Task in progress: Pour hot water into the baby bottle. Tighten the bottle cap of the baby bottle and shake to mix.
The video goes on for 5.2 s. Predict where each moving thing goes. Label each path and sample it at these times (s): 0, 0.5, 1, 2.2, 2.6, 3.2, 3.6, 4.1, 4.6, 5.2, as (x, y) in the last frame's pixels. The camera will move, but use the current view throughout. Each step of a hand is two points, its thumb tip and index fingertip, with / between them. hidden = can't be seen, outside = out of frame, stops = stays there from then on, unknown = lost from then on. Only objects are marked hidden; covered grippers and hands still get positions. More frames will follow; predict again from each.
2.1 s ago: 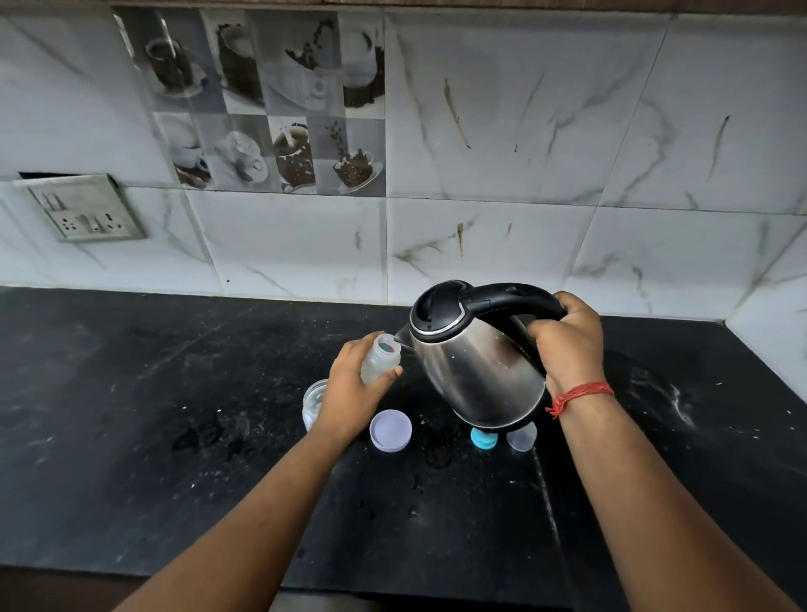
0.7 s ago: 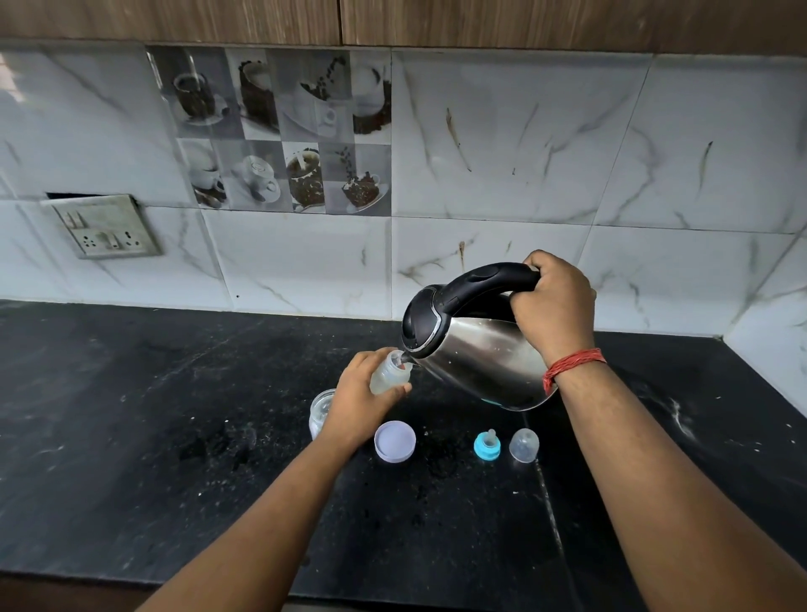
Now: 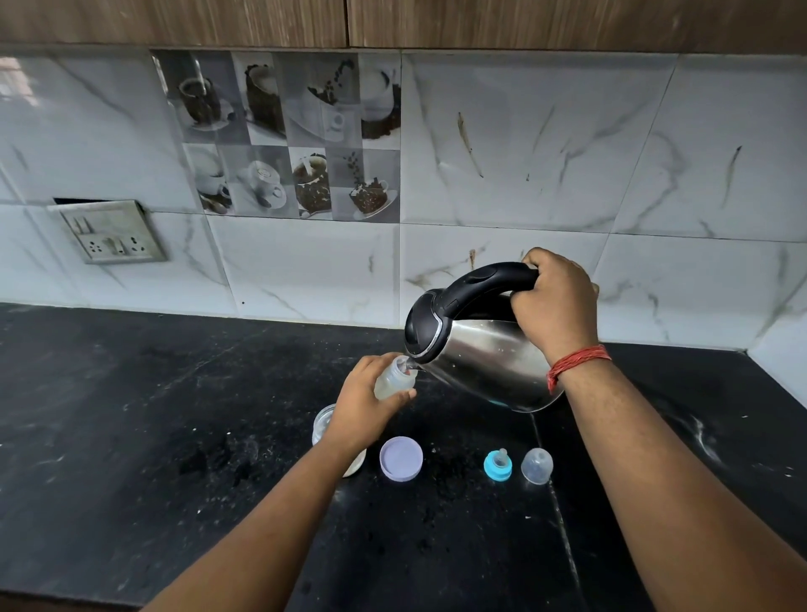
steel electric kettle: (484, 343) (477, 306) (470, 272) (455, 312) (447, 314) (464, 327) stops
clear baby bottle: (393, 379) (395, 374) (403, 377) (396, 375) (397, 380) (406, 380) (410, 391) (406, 408) (415, 419) (417, 413)
blue screw ring with teat: (498, 466) (498, 466) (498, 466) (498, 466) (498, 466) (498, 466) (498, 466) (486, 461) (455, 388) (431, 391)
left hand: (411, 392)/(399, 356) (412, 387)/(403, 355) (419, 390)/(413, 358) (411, 385)/(404, 353) (409, 390)/(402, 359) (418, 389)/(412, 359) (422, 400)/(416, 368) (420, 419)/(412, 384) (432, 425)/(423, 392) (439, 420)/(430, 386)
right hand: (533, 299)/(520, 278) (541, 314)/(537, 303) (531, 309)/(524, 296) (517, 363)/(516, 344) (503, 369)/(504, 347) (521, 382)/(537, 364) (484, 420)/(490, 406) (484, 462)/(484, 440) (448, 401)/(447, 374) (428, 407)/(422, 346)

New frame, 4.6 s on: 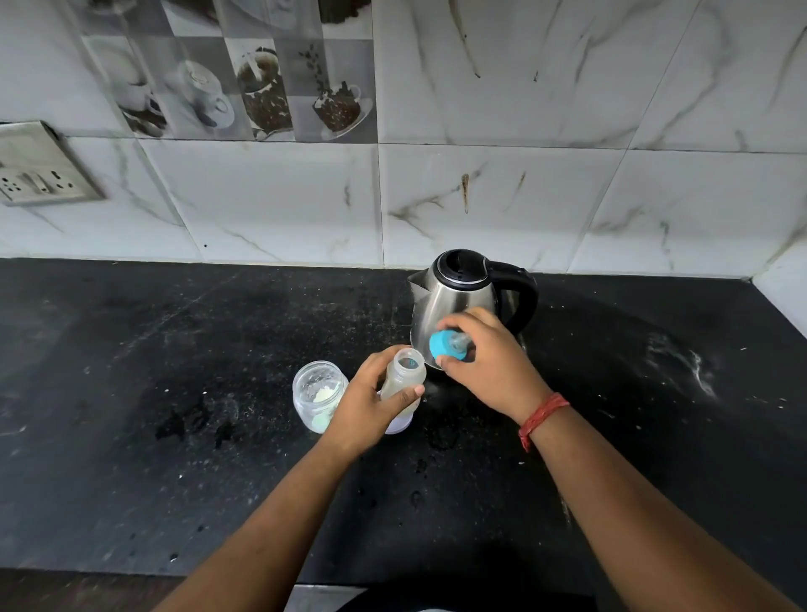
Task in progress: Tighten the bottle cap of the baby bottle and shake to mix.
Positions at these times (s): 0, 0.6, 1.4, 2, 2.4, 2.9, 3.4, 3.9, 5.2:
clear baby bottle: (403, 380) (406, 374) (418, 362) (416, 358) (415, 353) (416, 354) (420, 353) (422, 353) (434, 358)
blue screw ring with teat: (448, 344) (419, 350) (435, 336) (434, 330) (433, 325) (432, 325) (433, 323) (435, 323) (439, 319)
left hand: (422, 386)/(412, 348) (429, 380)/(419, 343) (442, 366)/(431, 324) (440, 361)/(431, 319) (439, 356)/(428, 316) (439, 358)/(429, 315) (441, 354)/(432, 312) (442, 354)/(433, 314) (448, 353)/(442, 308)
right hand: (440, 360)/(438, 330) (418, 369)/(409, 300) (433, 358)/(433, 294) (411, 351)/(438, 279) (432, 344)/(442, 283) (407, 346)/(439, 278) (408, 345)/(441, 275) (428, 345)/(441, 277) (426, 337)/(432, 277)

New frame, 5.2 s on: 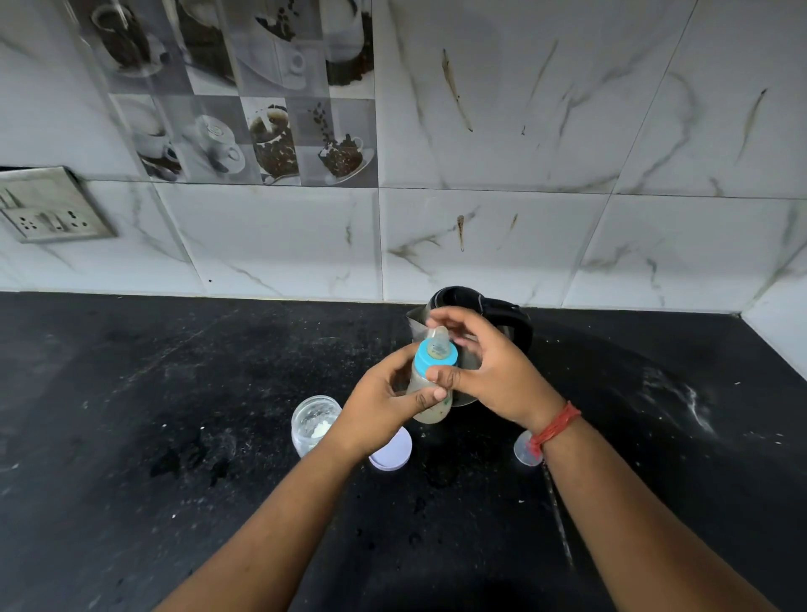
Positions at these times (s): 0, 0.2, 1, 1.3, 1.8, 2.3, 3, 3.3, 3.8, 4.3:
clear baby bottle: (431, 394) (453, 408) (449, 408) (435, 371) (440, 394) (423, 383) (404, 428) (405, 432) stops
blue screw ring with teat: (436, 356) (453, 360) (455, 347) (449, 326) (449, 337) (440, 347) (411, 401) (413, 405) (416, 409) (417, 412)
clear dome bottle cap: (527, 448) (527, 448) (527, 448) (527, 448) (527, 448) (527, 448) (527, 448) (524, 450) (450, 384) (429, 405)
left hand: (445, 389)/(439, 344) (460, 406)/(465, 368) (480, 412)/(485, 394) (467, 380)/(463, 361) (471, 400)/(474, 387) (452, 379)/(451, 349) (437, 432)/(409, 408) (438, 439)/(410, 413) stops
right hand: (424, 374)/(429, 315) (433, 384)/(409, 353) (432, 372)/(412, 366) (408, 337)/(416, 339) (422, 363)/(411, 361) (405, 350)/(416, 345) (521, 452)/(525, 427) (530, 452)/(520, 432) (453, 384)/(445, 354) (427, 410)/(422, 374)

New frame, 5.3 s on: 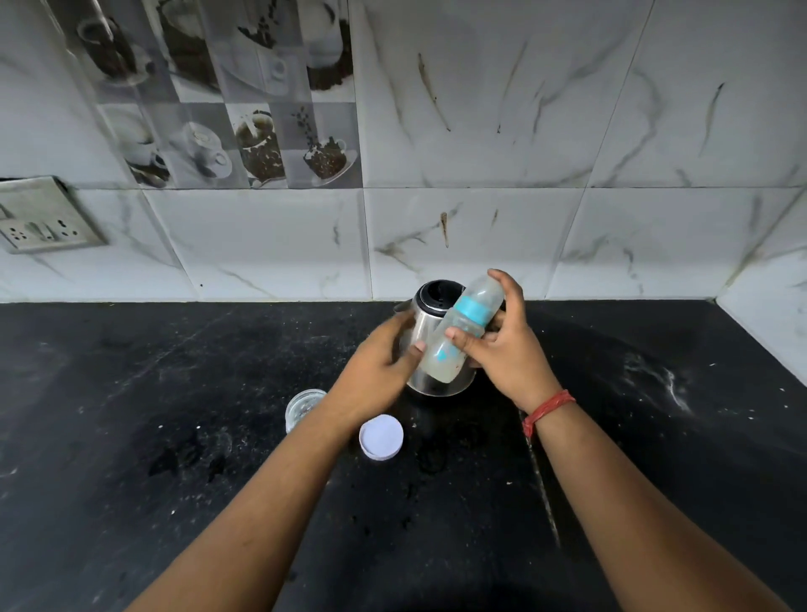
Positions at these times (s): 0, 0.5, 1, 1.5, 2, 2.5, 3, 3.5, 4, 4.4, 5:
clear baby bottle: (450, 350) (460, 311) (480, 294) (533, 261) (522, 257) (500, 267) (492, 273) (500, 240) (524, 212) (511, 220) (502, 226)
blue screw ring with teat: (473, 310) (486, 267) (520, 250) (597, 247) (582, 235) (552, 230) (534, 230) (558, 207) (587, 192) (570, 201) (559, 202)
clear dome bottle cap: (484, 293) (501, 249) (548, 232) (645, 245) (624, 228) (586, 216) (564, 211) (594, 193) (628, 183) (609, 189) (597, 183)
left hand: (422, 346)/(415, 313) (400, 296)/(375, 239) (403, 290)/(371, 228) (407, 287)/(376, 220) (409, 280)/(377, 214) (408, 276)/(377, 210) (404, 270)/(372, 203) (405, 254)/(373, 189) (406, 247)/(375, 184) (408, 241)/(377, 178) (409, 236)/(379, 174)
right hand: (447, 333)/(484, 273) (458, 289)/(498, 232) (501, 263)/(572, 210) (537, 258)/(609, 214) (537, 245)/(603, 203) (524, 238)/(589, 193) (521, 231)/(587, 186) (521, 219)/(586, 174) (529, 202)/(597, 167) (520, 212)/(584, 174) (519, 210)/(582, 170)

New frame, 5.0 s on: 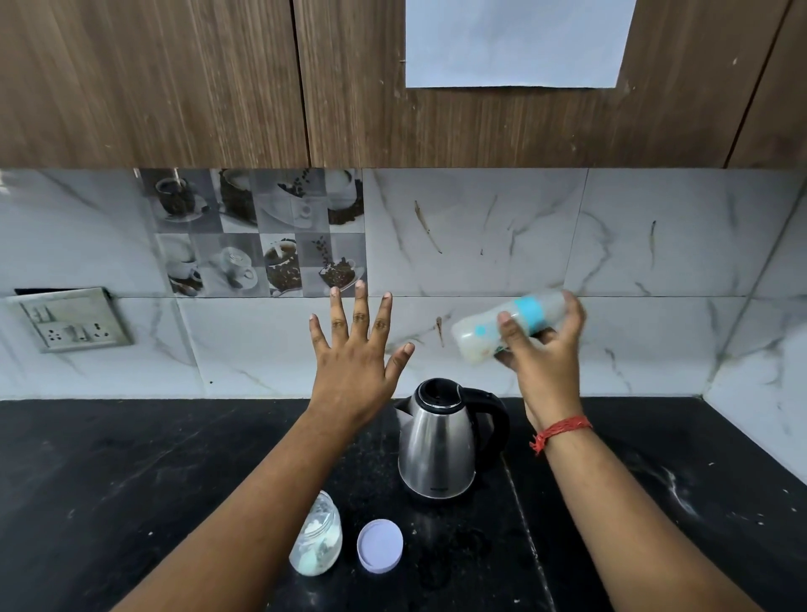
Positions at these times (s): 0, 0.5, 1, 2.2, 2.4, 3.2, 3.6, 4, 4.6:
clear baby bottle: (484, 333) (481, 339) (468, 353) (476, 338) (474, 341) (485, 325) (490, 318) (489, 320) (494, 316)
blue screw ring with teat: (528, 314) (522, 310) (499, 318) (513, 307) (513, 311) (525, 294) (533, 290) (533, 294) (539, 298)
clear dome bottle cap: (551, 304) (544, 299) (516, 302) (532, 293) (532, 299) (544, 281) (555, 279) (554, 284) (562, 290)
right hand: (496, 320)/(544, 290) (496, 320)/(542, 284) (485, 321)/(532, 285) (492, 312)/(540, 279) (491, 315)/(538, 284) (503, 298)/(551, 266) (508, 296)/(555, 265) (506, 301)/(554, 270) (502, 305)/(548, 276)

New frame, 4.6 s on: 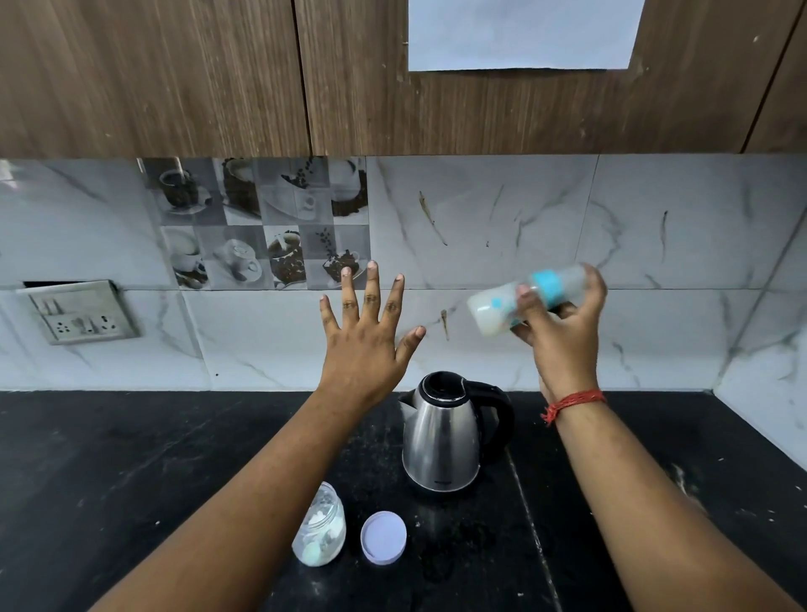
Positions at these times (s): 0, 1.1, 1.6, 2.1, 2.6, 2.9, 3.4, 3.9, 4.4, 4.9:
clear baby bottle: (501, 308) (474, 345) (495, 309) (469, 346) (472, 327) (475, 322) (466, 359) (478, 317) (478, 328) (470, 358)
blue screw ring with teat: (547, 289) (496, 306) (538, 291) (489, 306) (506, 297) (513, 295) (481, 319) (512, 286) (509, 295) (485, 316)
clear dome bottle cap: (571, 281) (506, 288) (561, 284) (500, 288) (523, 285) (531, 285) (488, 300) (531, 274) (524, 279) (491, 299)
right hand: (509, 297)/(556, 267) (486, 309)/(523, 265) (503, 303)/(544, 270) (479, 313)/(512, 270) (483, 310)/(518, 271) (485, 309)/(522, 272) (475, 322)/(503, 277) (485, 305)/(516, 264) (487, 311)/(519, 270) (474, 323)/(500, 278)

